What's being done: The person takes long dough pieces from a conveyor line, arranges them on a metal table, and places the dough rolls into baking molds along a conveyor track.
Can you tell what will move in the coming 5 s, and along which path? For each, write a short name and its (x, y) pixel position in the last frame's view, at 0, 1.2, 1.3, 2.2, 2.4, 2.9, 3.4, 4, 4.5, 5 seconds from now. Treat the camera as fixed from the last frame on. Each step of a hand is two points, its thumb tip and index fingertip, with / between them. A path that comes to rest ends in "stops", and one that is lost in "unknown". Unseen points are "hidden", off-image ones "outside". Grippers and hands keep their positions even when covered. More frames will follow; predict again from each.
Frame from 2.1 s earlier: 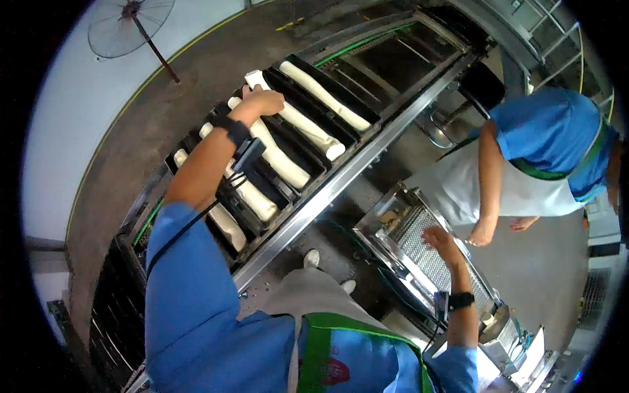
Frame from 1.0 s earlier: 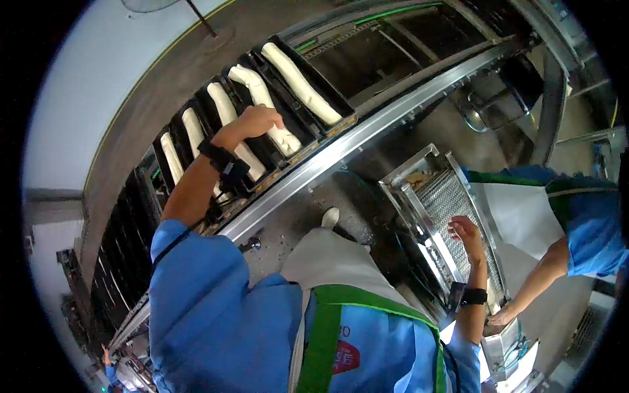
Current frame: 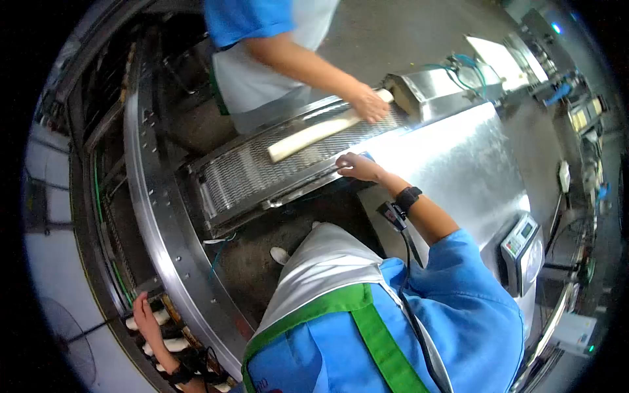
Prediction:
long white dough roll: hidden hidden hidden hidden hidden hidden (363, 106) (363, 106) (363, 106) (330, 116)
left hand: (143, 300)/(143, 294) (211, 242)/(214, 235) (211, 244)/(213, 237) (214, 242)/(215, 234) (211, 240)/(212, 232) (195, 255)/(194, 248) (191, 259)/(191, 250) (193, 254)/(195, 247) (201, 267)/(203, 260) (202, 262)/(203, 255)
right hand: (340, 174)/(337, 162) (404, 168)/(409, 144) (403, 168)/(409, 144) (402, 166)/(405, 143) (402, 158)/(403, 141) (383, 117)/(383, 102) (366, 116)/(363, 97) (372, 125)/(376, 101) (380, 109)/(379, 94) (372, 104)/(370, 93)

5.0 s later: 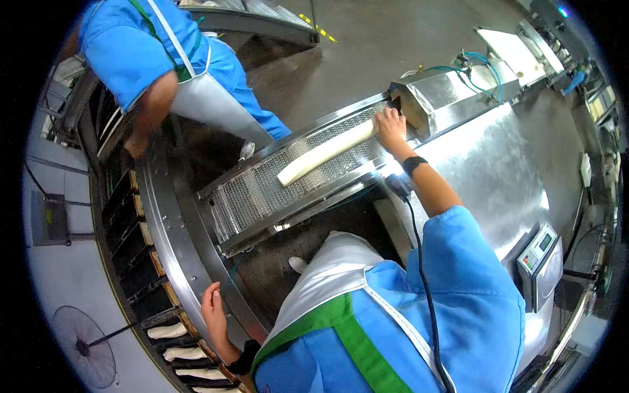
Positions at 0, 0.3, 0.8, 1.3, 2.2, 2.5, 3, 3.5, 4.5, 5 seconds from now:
long white dough roll: (327, 151) (322, 154) (293, 171) (264, 184) (147, 150) (136, 136) (126, 175) stops
long white dough roll: hidden hidden hidden hidden hidden hidden hidden (266, 72) (160, 85) (118, 158)
left hand: (215, 291)/(217, 285) (219, 285)/(220, 280) (221, 285)/(223, 279) (219, 303)/(221, 298) (180, 275)/(181, 271) (162, 268)/(163, 264) (144, 240)/(143, 235) (133, 182)/(128, 184) (141, 207)/(137, 216) (142, 211)/(136, 218)
right hand: (382, 124)/(378, 113) (373, 125)/(371, 117) (345, 150)/(344, 132) (295, 172)/(283, 161) (132, 154)/(138, 151) (122, 143)/(126, 140) (103, 130)/(103, 120) (214, 130)/(212, 127) (176, 63)/(180, 55) (142, 141)/(141, 135)

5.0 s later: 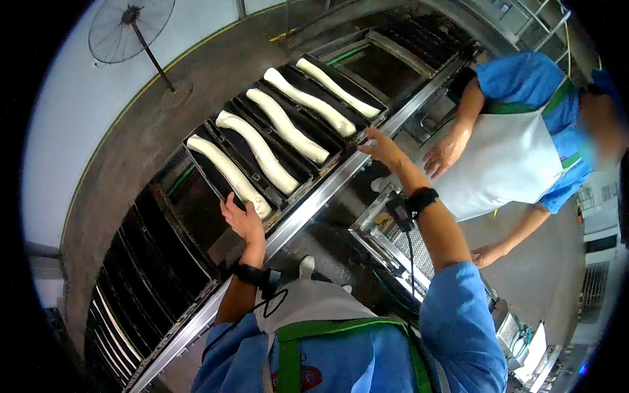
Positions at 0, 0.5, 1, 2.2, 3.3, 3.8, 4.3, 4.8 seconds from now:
long white dough roll: (310, 101) (310, 101) (304, 103) (316, 119) hidden hidden hidden hidden
long white dough roll: hidden hidden hidden (489, 288) (507, 325) outside outside outside
left hand: (248, 203)/(230, 194) (250, 208)/(232, 198) (248, 212)/(231, 200) (320, 151)/(302, 152) (458, 227)/(454, 221) (473, 316)/(472, 312) (466, 340)/(466, 337) (462, 340)/(464, 338)
right hand: (359, 148)/(365, 131) (365, 146)/(364, 142) (332, 131)/(321, 114) (439, 263)/(439, 256) (494, 332)/(506, 328) outside outside outside

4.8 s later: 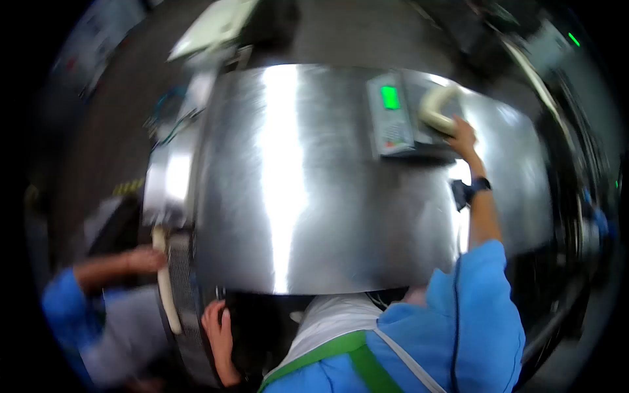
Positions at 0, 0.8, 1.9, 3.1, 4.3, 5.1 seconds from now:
long white dough roll: (432, 106) (206, 364) (160, 336) (186, 299) outside outside
long white dough roll: hidden (163, 326) (163, 326) (171, 340) hidden hidden
left hand: (226, 314)/(222, 306) outside (207, 382)/(203, 378) (162, 328)/(164, 319) unknown
right hand: (447, 139)/(454, 114) (199, 355)/(189, 329) (165, 340)/(162, 315) (190, 302)/(195, 281) outside outside

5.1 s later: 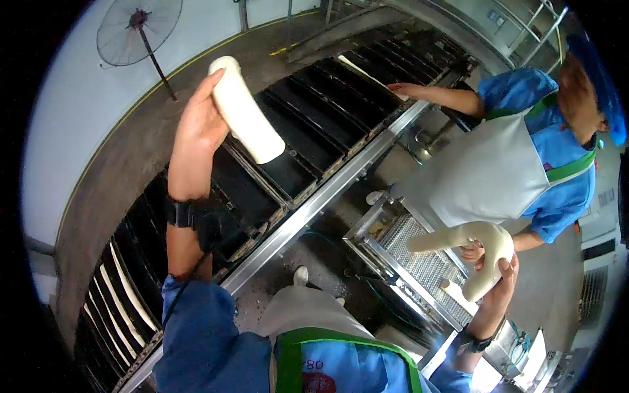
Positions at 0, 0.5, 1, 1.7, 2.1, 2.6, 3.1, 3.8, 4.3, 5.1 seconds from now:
long white dough roll: (486, 236) (477, 228) (506, 283) (508, 379) outside (465, 378) (466, 372) (444, 378) (451, 387) (452, 386)
long white dough roll: (239, 100) (279, 139) (403, 195) (488, 363) (449, 384) (441, 384) (439, 391) (441, 380) (449, 384) (451, 381)
left hand: (219, 71)/(234, 69) (258, 124)/(269, 121) (388, 179)/(392, 170) (505, 359)/(501, 361) (434, 384)/(430, 377) (438, 371)/(434, 372) (442, 332)/(440, 334) (441, 334)/(437, 337) (428, 302)/(425, 304) (436, 296)/(432, 299)
right hand: (505, 260)/(496, 238) (496, 245)/(485, 225) (514, 299)/(507, 282) (500, 387)/(505, 382) outside (466, 381)/(466, 389) (456, 379)/(472, 376) (453, 371)/(467, 372) outside outside

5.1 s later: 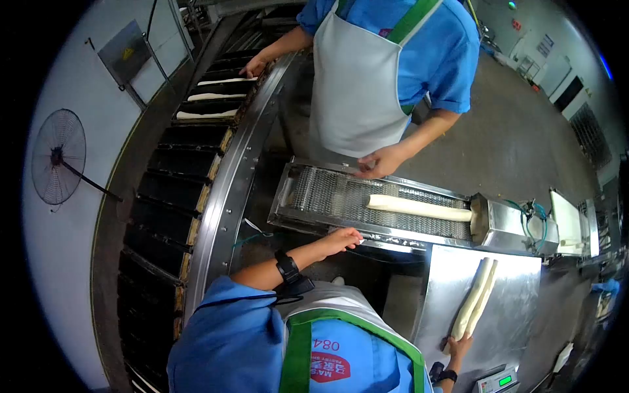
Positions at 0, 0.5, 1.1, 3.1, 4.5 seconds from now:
long white dough roll: (482, 300) (497, 279) (276, 40) (261, 62) hidden
long white dough roll: (472, 298) (487, 269) (268, 49) (249, 74) hidden
left hand: (358, 236)/(361, 239) (319, 208)/(324, 211) (212, 170)/(220, 168) (245, 122)/(245, 124) (348, 60)/(351, 61)
right hand: (452, 338)/(467, 330) (517, 291)/(520, 282) (268, 28)/(276, 27) (261, 80)/(260, 73) (415, 126)/(418, 129)

